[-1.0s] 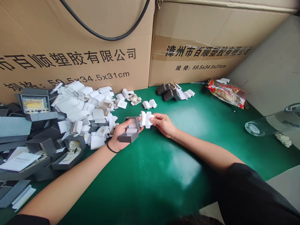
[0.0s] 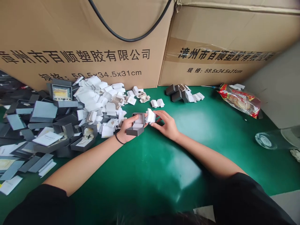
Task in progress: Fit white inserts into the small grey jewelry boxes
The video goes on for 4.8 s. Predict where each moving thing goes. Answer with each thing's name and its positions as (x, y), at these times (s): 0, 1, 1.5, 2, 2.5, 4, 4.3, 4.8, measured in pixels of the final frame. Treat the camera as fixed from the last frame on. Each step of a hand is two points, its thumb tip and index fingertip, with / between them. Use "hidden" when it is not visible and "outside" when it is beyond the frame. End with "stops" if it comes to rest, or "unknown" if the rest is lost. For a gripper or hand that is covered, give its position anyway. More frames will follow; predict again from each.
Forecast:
small grey jewelry box: (136, 125) (146, 132) (145, 130) (148, 128) (146, 121) (149, 116) stops
white folded hinge insert: (150, 116) (153, 116) (155, 113) (158, 111) (156, 115) (153, 117) stops
left hand: (139, 115)/(144, 115) (150, 132)/(154, 124) (147, 128)/(152, 122) (150, 124)/(153, 121) (151, 126)/(148, 114) (151, 123)/(147, 104) stops
right hand: (152, 124)/(152, 114) (157, 117)/(150, 120) (157, 120)/(153, 117) (157, 117)/(155, 113) (155, 121)/(155, 113) (155, 123)/(153, 117) (155, 123)/(153, 119) (156, 124)/(153, 125)

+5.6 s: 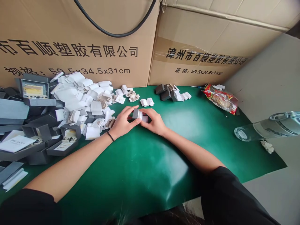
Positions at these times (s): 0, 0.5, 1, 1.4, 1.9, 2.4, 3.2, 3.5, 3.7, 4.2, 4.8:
left hand: (141, 119)/(139, 106) (135, 116)/(140, 109) (137, 118)/(139, 111) (139, 119)/(141, 117) (141, 122)/(141, 111) (140, 119)/(140, 108) (141, 119)/(144, 109) (141, 120)/(145, 110) stops
right hand: (140, 121)/(139, 112) (140, 122)/(138, 114) (141, 121)/(142, 115) (142, 120)/(143, 114) (143, 118)/(144, 113) (144, 121)/(142, 116) (147, 120)/(145, 120) (147, 122)/(144, 122) (146, 123)/(145, 122) (145, 122)/(143, 124) (145, 122)/(143, 125)

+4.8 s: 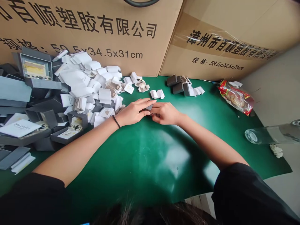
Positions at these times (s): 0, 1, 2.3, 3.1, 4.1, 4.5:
small grey jewelry box: (150, 109) (150, 110) (157, 115) (155, 115) (158, 105) (162, 111)
left hand: (149, 112)/(155, 102) (150, 112)/(156, 102) (154, 116)/(158, 110) (151, 114)/(156, 111) (157, 119)/(158, 99) (154, 122)/(163, 114)
right hand: (155, 115)/(153, 117) (152, 121)/(151, 117) (159, 114)/(156, 113) (159, 112)/(157, 113) (164, 107)/(167, 100) (161, 117)/(158, 113)

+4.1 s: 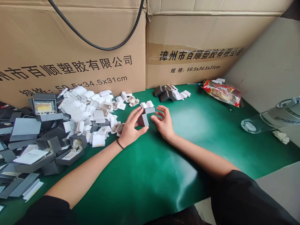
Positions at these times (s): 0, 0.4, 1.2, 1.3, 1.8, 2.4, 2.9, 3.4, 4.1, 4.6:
small grey jewelry box: (146, 116) (150, 121) (149, 121) (148, 120) (181, 92) (183, 100) (177, 103) stops
small grey jewelry box: hidden hidden hidden hidden hidden hidden hidden hidden (120, 106) (114, 132)
white folded hinge insert: (119, 129) (119, 129) (119, 129) (119, 129) (119, 129) (119, 129) (119, 133) (118, 135) (117, 138) (141, 108)
left hand: (147, 128)/(145, 111) (145, 132)/(150, 123) (147, 130)/(146, 122) (147, 130)/(145, 121) (180, 104)/(177, 95) (179, 109)/(182, 98) (114, 133)/(120, 129) (114, 143)/(120, 139) (110, 141)/(112, 132) (107, 137)/(109, 125)
right hand: (151, 117)/(154, 110) (149, 126)/(148, 123) (147, 125)/(147, 118) (147, 124)/(148, 116) (177, 97)/(174, 96) (187, 105)/(188, 92) (148, 116)/(153, 125) (102, 129)/(97, 117) (119, 103)/(117, 109) (116, 129)/(120, 138)

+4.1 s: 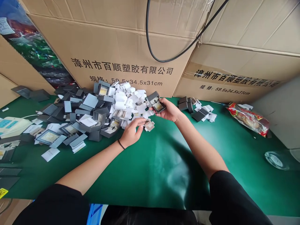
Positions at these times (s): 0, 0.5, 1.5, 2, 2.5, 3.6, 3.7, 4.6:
small grey jewelry box: (156, 103) (146, 121) (148, 118) (164, 124) (163, 125) (162, 125) stops
white box insert: hidden hidden (167, 123) (173, 117) (164, 126) hidden hidden (160, 126)
white folded hinge insert: (149, 126) (170, 108) stops
left hand: (143, 127)/(146, 120) (142, 123)/(143, 114) (147, 116)/(152, 115) (161, 119)/(165, 119) (161, 118)/(166, 120) (165, 130)/(164, 121) stops
right hand: (157, 100)/(153, 104) (147, 119)/(148, 128) (169, 120)/(171, 121) (177, 113)/(176, 114) (168, 123)/(165, 125) (165, 123)/(165, 127) (165, 123)/(165, 127) (165, 129)/(162, 124)

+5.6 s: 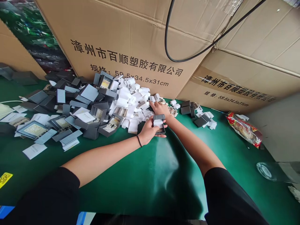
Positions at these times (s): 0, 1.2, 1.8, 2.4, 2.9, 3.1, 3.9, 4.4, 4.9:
small grey jewelry box: (159, 124) (164, 123) (166, 125) (168, 124) (165, 125) (165, 124) (160, 119) (159, 116) (157, 115)
white box insert: (158, 123) (163, 122) (165, 125) (166, 125) (166, 127) (164, 125) (159, 121) (157, 118) (155, 117)
white box insert: hidden (171, 122) (180, 115) (169, 120) (165, 120) (165, 119) (162, 115) (161, 112) (158, 110)
white folded hinge insert: (173, 112) (173, 112) (173, 112) (173, 112) (173, 112) (173, 112) (173, 114) (169, 119) (164, 120)
left hand: (163, 127)/(161, 118) (164, 125)/(165, 115) (164, 122)/(168, 119) (164, 122)/(168, 120) (164, 123)/(167, 119) (162, 122)/(166, 118) (156, 114)/(163, 115) (155, 111)/(162, 112) (153, 109)/(160, 110)
right hand: (155, 108)/(151, 102) (171, 121)/(171, 114) (185, 114)/(181, 113) (174, 120)/(170, 121) (171, 126)/(165, 119) (179, 118)/(175, 111) (181, 114)/(178, 117) (177, 117)/(174, 120) (167, 128)/(166, 118)

